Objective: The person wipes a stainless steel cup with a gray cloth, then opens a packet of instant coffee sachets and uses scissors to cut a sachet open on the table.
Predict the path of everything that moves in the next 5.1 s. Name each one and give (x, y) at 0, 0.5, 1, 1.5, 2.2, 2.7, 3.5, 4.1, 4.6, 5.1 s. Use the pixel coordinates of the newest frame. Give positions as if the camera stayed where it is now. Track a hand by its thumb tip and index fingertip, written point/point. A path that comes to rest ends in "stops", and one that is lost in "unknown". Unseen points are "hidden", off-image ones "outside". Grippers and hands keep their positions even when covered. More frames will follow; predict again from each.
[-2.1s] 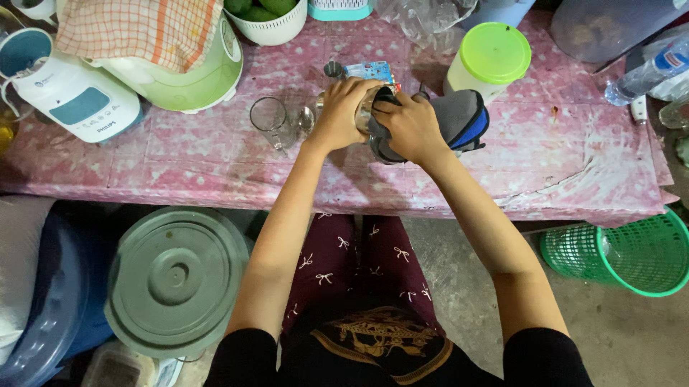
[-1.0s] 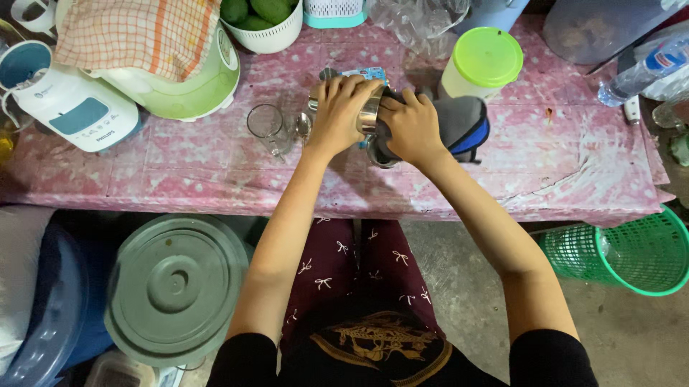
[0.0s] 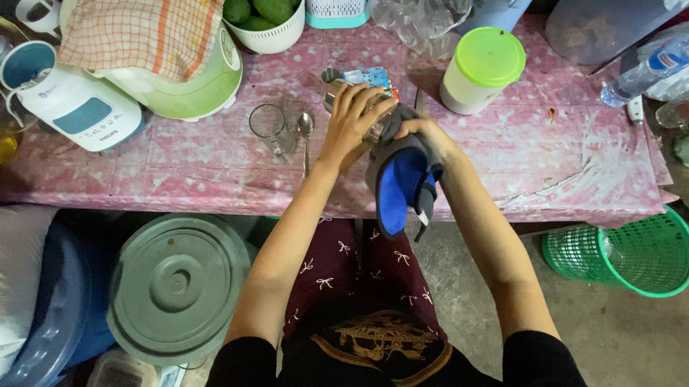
stainless steel shaker cup: (361, 110) (360, 102) (359, 110) (359, 113) (350, 103) (348, 104) (353, 144) (337, 147) (355, 130) (350, 140)
gray and blue cloth: (403, 172) (415, 159) (451, 152) (387, 169) (393, 174) (407, 163) (396, 143) (387, 141) (424, 114) (431, 129)
left hand: (374, 124)/(395, 96) (378, 120)/(393, 98) (381, 129)/(355, 84) (369, 126)/(368, 94) (368, 128)/(380, 105) (361, 117)/(340, 82) (336, 149)/(340, 131) (318, 147)/(323, 123) (365, 164)/(365, 100) (365, 170)/(368, 118)
right hand: (400, 134)/(390, 127) (413, 128)/(404, 118) (441, 146)/(441, 125) (380, 152)/(380, 117) (392, 151)/(375, 130) (414, 136)/(399, 115) (413, 131)/(406, 96) (379, 167)/(379, 135) (428, 121)/(439, 90) (398, 138)/(383, 118)

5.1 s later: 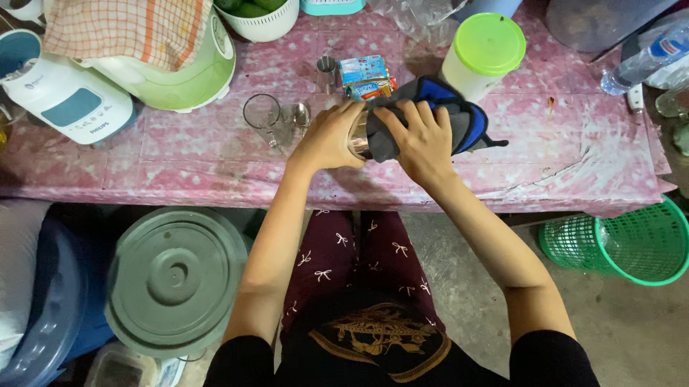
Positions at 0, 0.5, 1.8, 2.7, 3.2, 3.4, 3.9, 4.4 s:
stainless steel shaker cup: (347, 131) (338, 127) (346, 90) (329, 103) (326, 104) (329, 108) (340, 121) (351, 123)
gray and blue cloth: (431, 120) (431, 138) (394, 160) (407, 107) (356, 122) (359, 124) (377, 118) (389, 118)
left hand: (363, 162)/(365, 108) (357, 159)/(377, 102) (367, 116)/(385, 95) (330, 90)/(312, 66) (342, 90)/(327, 72) (351, 102)/(334, 82) (343, 105)/(338, 89) (342, 98)/(344, 79)
right hand: (397, 130)/(381, 108) (395, 161)/(381, 131) (387, 119)/(374, 107) (417, 107)/(430, 77) (343, 154)/(360, 104) (338, 151)/(367, 96) (370, 116)/(380, 90) (395, 99)/(381, 90)

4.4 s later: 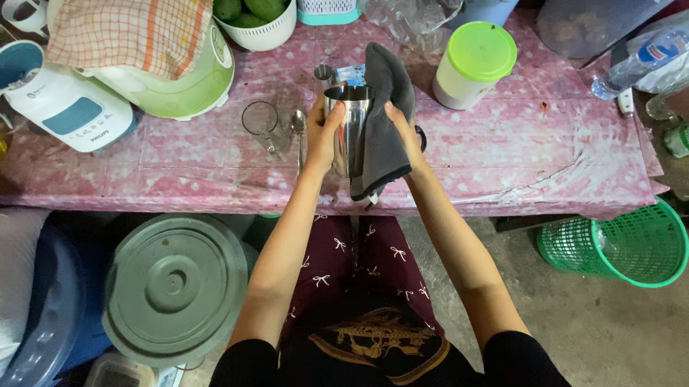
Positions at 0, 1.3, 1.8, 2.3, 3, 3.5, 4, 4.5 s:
stainless steel shaker cup: (348, 129) (350, 121) (352, 117) (348, 113) (355, 117) (357, 131) (342, 115) (319, 118)
gray and blue cloth: (385, 124) (386, 115) (388, 116) (382, 116) (376, 162) (375, 173) (384, 160) (426, 124)
left hand: (339, 104)/(341, 86) (353, 108)/(338, 103) (337, 97)/(347, 111) (356, 114)/(345, 99) (368, 145)/(337, 91) (371, 161)/(340, 104) (360, 137)/(317, 95) (341, 133)/(295, 108)
right hand: (391, 105)/(377, 97) (393, 102)/(385, 92) (398, 102)/(392, 88) (391, 102)/(381, 96) (379, 109)/(359, 105) (374, 127)/(357, 126) (384, 117)/(366, 118) (431, 91)/(427, 92)

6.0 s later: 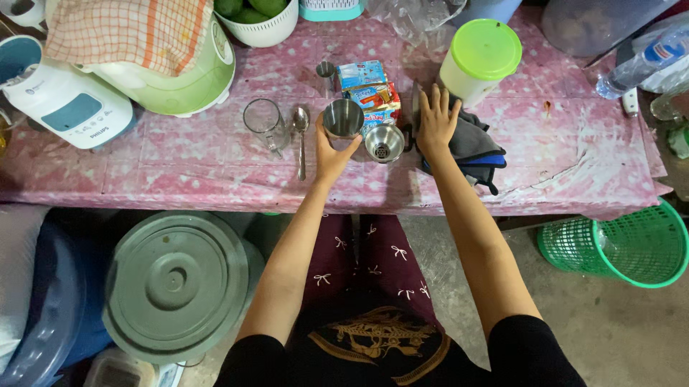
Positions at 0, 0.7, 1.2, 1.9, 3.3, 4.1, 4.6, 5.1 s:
strip of Good Day coffee sachets: (370, 96) (370, 96) (374, 96) (379, 96) (397, 62) (378, 101) (383, 115) (385, 122)
left hand: (359, 138)/(328, 110) (361, 141)/(329, 111) (363, 142)/(330, 112) (363, 143)/(332, 114) (362, 143)/(320, 107) (354, 99)/(352, 86) (372, 126)/(369, 106) (376, 148)/(367, 119)
right hand: (423, 119)/(424, 90) (395, 122)/(405, 93) (396, 119)/(405, 106) (402, 89)/(412, 85) (421, 37)/(430, 31) (402, 86)/(405, 82) (434, 85)/(393, 95) (405, 97)/(397, 91)

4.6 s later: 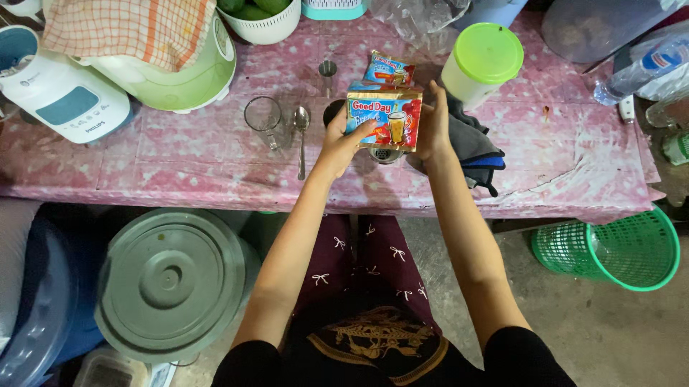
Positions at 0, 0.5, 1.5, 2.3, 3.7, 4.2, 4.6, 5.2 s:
stainless steel shaker cup: (334, 114) (334, 114) (340, 114) (317, 102) stops
strip of Good Day coffee sachets: (384, 112) (386, 119) (390, 117) (385, 109) (384, 114) (384, 114) (381, 117) (379, 127)
left hand: (372, 122)/(369, 102) (376, 145)/(367, 116) (357, 133)/(325, 94) (339, 106)/(330, 92) (375, 102)/(361, 80) (358, 101)/(363, 97) (349, 88)/(368, 96) (362, 102)/(362, 102)
right hand: (436, 83)/(394, 92) (407, 94)/(398, 88) (409, 113)/(402, 101) (402, 98)/(396, 86) (405, 77)/(393, 85) (395, 92)/(389, 99) (390, 104)/(387, 112) (414, 96)/(382, 102)

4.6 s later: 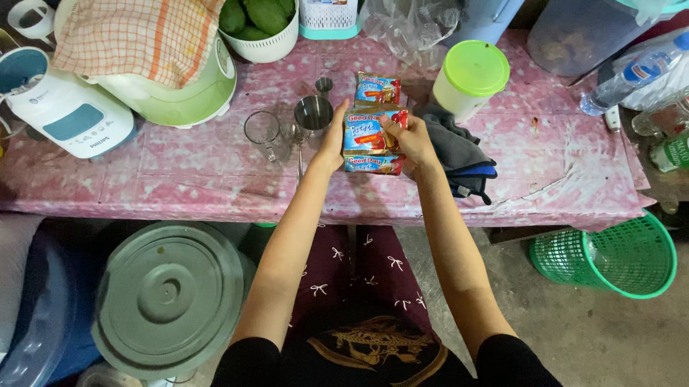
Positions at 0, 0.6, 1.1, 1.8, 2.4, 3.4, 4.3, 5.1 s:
strip of Good Day coffee sachets: (376, 129) (374, 138) (375, 147) (371, 144) (369, 150) (373, 153) (376, 158) (383, 145)
left hand: (345, 102)/(363, 110) (357, 115)/(358, 115) (362, 131)/(367, 120) (345, 120)/(362, 122) (354, 127)/(357, 120) (353, 135)/(358, 120) (366, 145)/(368, 127) (353, 122)/(370, 122)
right hand: (384, 117)/(381, 124) (407, 109)/(377, 115) (394, 99)/(381, 108) (378, 123)/(374, 125) (376, 141)/(377, 129) (390, 115)/(384, 115) (411, 105)/(378, 122) (403, 106)/(398, 100)

